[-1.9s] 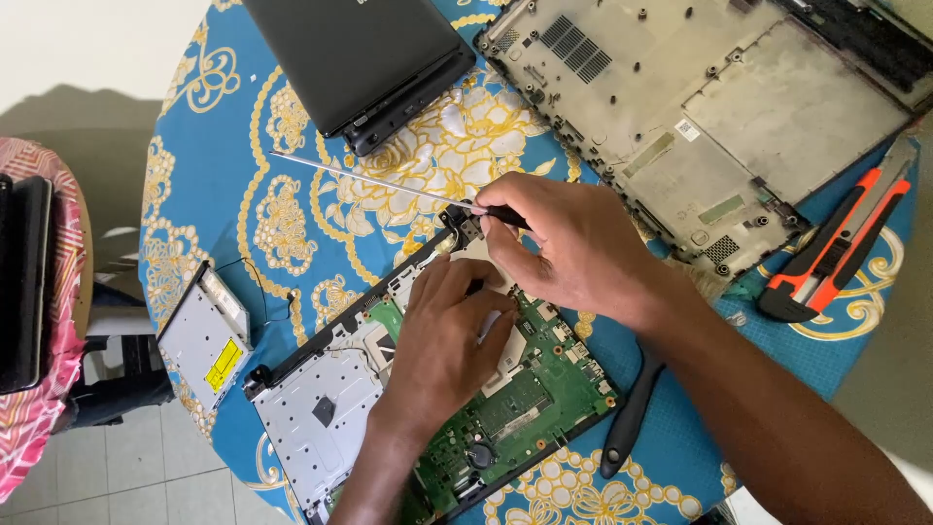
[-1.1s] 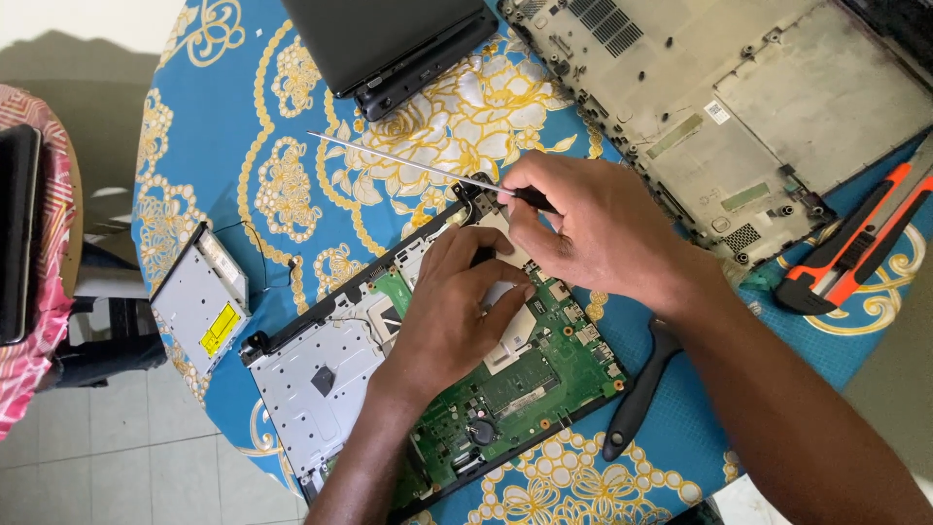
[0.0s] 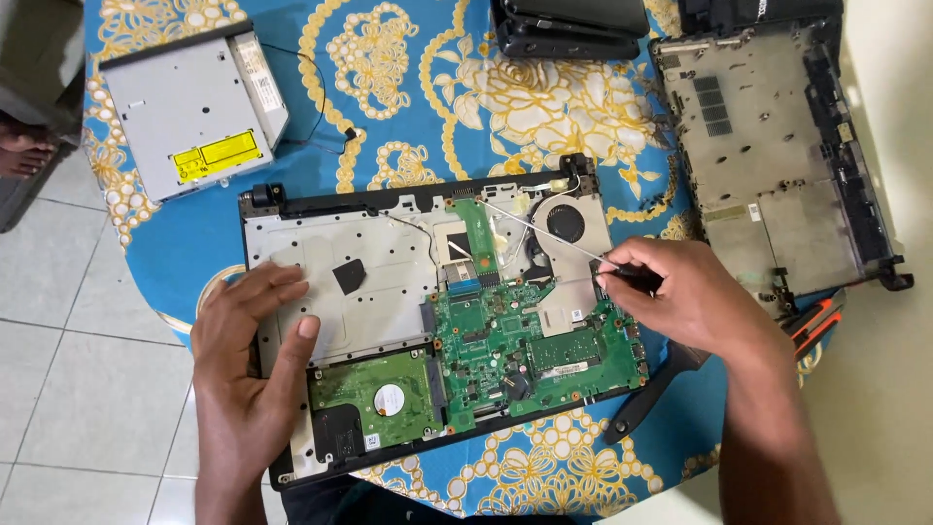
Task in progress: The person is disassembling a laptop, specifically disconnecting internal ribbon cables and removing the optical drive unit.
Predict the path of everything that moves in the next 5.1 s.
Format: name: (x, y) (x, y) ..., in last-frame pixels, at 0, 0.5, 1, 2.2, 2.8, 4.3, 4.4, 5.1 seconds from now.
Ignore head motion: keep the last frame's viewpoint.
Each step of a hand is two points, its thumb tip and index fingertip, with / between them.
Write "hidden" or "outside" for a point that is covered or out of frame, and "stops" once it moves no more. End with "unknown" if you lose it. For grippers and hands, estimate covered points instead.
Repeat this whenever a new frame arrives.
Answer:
long screwdriver with black handle: (576, 248) (585, 248) (590, 244) (576, 266) (580, 266) stops

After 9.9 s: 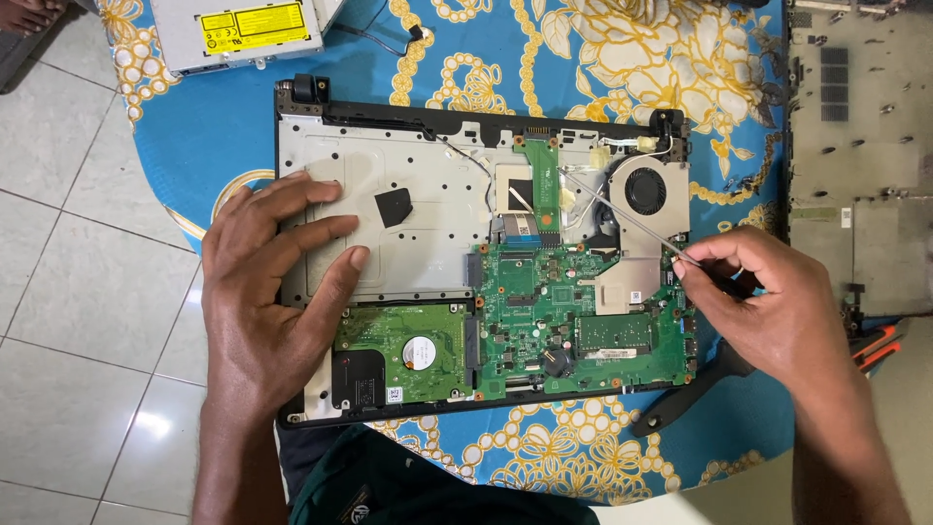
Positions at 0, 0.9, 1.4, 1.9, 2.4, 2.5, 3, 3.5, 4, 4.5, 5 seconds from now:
long screwdriver with black handle: (660, 239) (663, 234) (657, 236) (662, 225) (668, 222) (665, 223) (651, 225) (735, 216) (833, 137) (804, 151) (787, 158)
silver optical drive: (245, 26) (245, 26) (245, 26) (245, 26) (245, 26) (245, 26) (245, 26) (245, 26) (245, 26) (245, 26) outside
black laptop speakers with cable: (385, 29) (385, 29) (385, 29) (385, 29) (385, 29) (385, 29) (385, 29) (385, 29) (385, 29) (385, 29) outside
left hand: (358, 251)/(356, 231) (356, 252)/(355, 232) (356, 252)/(355, 232) (356, 251)/(355, 231) (359, 257)/(358, 233) (358, 258)/(353, 233) (368, 265)/(367, 236) (379, 269)/(378, 237) (367, 260)/(359, 226) (365, 54)/(362, 13) (445, 18)/(437, 15)
right hand: (687, 268)/(689, 263) (688, 265)/(688, 260) (687, 268)/(692, 260) (686, 261)/(680, 257) (684, 259)/(674, 257) (684, 258)/(677, 258) (679, 257)/(668, 259) (756, 245)/(735, 236) (831, 192)/(836, 158) (812, 201)/(817, 178) (798, 199)/(803, 181)

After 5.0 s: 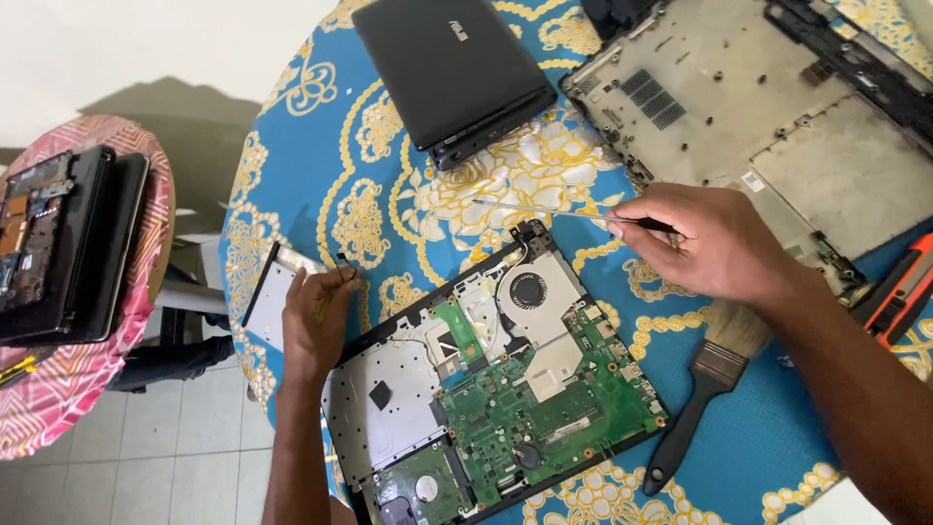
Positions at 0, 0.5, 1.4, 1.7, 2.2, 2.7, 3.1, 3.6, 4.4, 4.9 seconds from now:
long screwdriver with black handle: (583, 216) (586, 223) (594, 228) (554, 257) (414, 320) (223, 339) (206, 330) (131, 260) (334, 194) (532, 103)
silver optical drive: (280, 296) (282, 286) (285, 287) (248, 292) (221, 292) (186, 319) (210, 324) (203, 337) (296, 298) (296, 302)
black laptop speakers with cable: (347, 267) (353, 260) (348, 260) (282, 307) (274, 309) (188, 361) (201, 364) (237, 348) (463, 376) (499, 284)
left hand: (353, 284)/(354, 281) (361, 282)/(365, 274) (337, 315)/(301, 271) (254, 322)/(241, 287) (209, 335)/(197, 298) (189, 374)/(182, 352) (219, 371)/(180, 345) (202, 369)/(171, 351) (261, 318)/(253, 309) (280, 324)/(257, 323)
right hand: (617, 233)/(611, 219) (625, 240)/(613, 227) (623, 250)/(608, 228) (585, 275)/(572, 259) (431, 334)/(417, 323) (259, 337)/(238, 290) (234, 320)/(234, 310) (186, 270)/(195, 274) (394, 263)/(347, 246) (492, 172)/(449, 194)

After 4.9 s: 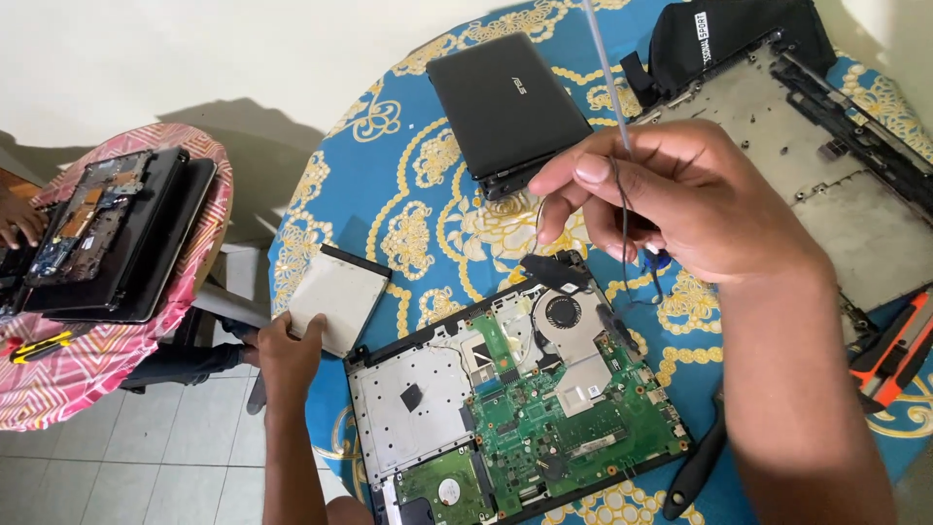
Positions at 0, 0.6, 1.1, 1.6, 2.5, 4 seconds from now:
long screwdriver with black handle: (620, 124) (584, 149) (482, 190) (441, 239) (440, 238) (579, 354)
black laptop speakers with cable: (561, 273) (555, 260) (528, 315) (505, 340) (501, 376) (474, 394)
left hand: (320, 316)/(295, 314) (346, 317)/(304, 294) (496, 361)/(503, 326) (492, 353)/(498, 320) (528, 396)/(497, 372) (498, 403)/(469, 385)
right hand: (581, 172)/(538, 189) (559, 189)/(519, 200) (506, 240)/(472, 254) (478, 280)/(448, 292) (472, 270)/(454, 284) (578, 423)/(565, 421)

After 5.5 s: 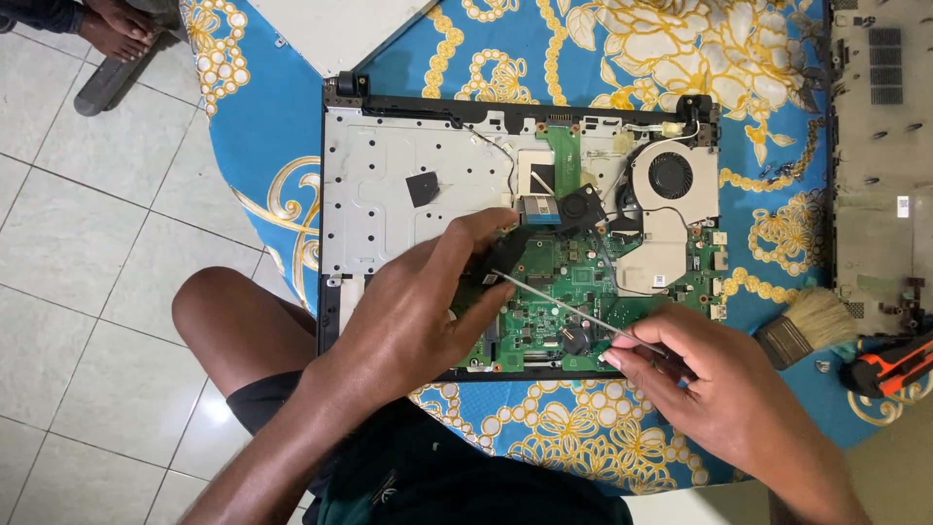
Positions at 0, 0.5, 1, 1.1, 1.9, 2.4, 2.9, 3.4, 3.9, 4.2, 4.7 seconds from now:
long screwdriver with black handle: (601, 324) (594, 336) (613, 324) (685, 332) (761, 363) (762, 393) (590, 370) (587, 363) (588, 368) stops
black laptop speakers with cable: (542, 236) (542, 235) (550, 220) (550, 220) (557, 219) stops
left hand: (509, 296)/(509, 215) (502, 285)/(508, 211) (507, 306)/(503, 257) (552, 339)/(551, 314) (604, 330)/(605, 345) (623, 342)/(612, 350) (632, 355)/(617, 349) (632, 350)/(616, 348) (631, 368)/(619, 351) stops
right hand: (618, 366)/(634, 351) (606, 379)/(621, 367) (640, 372)/(627, 350) (691, 375)/(675, 335) (756, 388)/(754, 362) (732, 407)/(727, 396) (608, 388)/(595, 361) (609, 381)/(592, 366) (608, 387)/(598, 370) (606, 387)/(597, 380) (611, 388)/(608, 366)

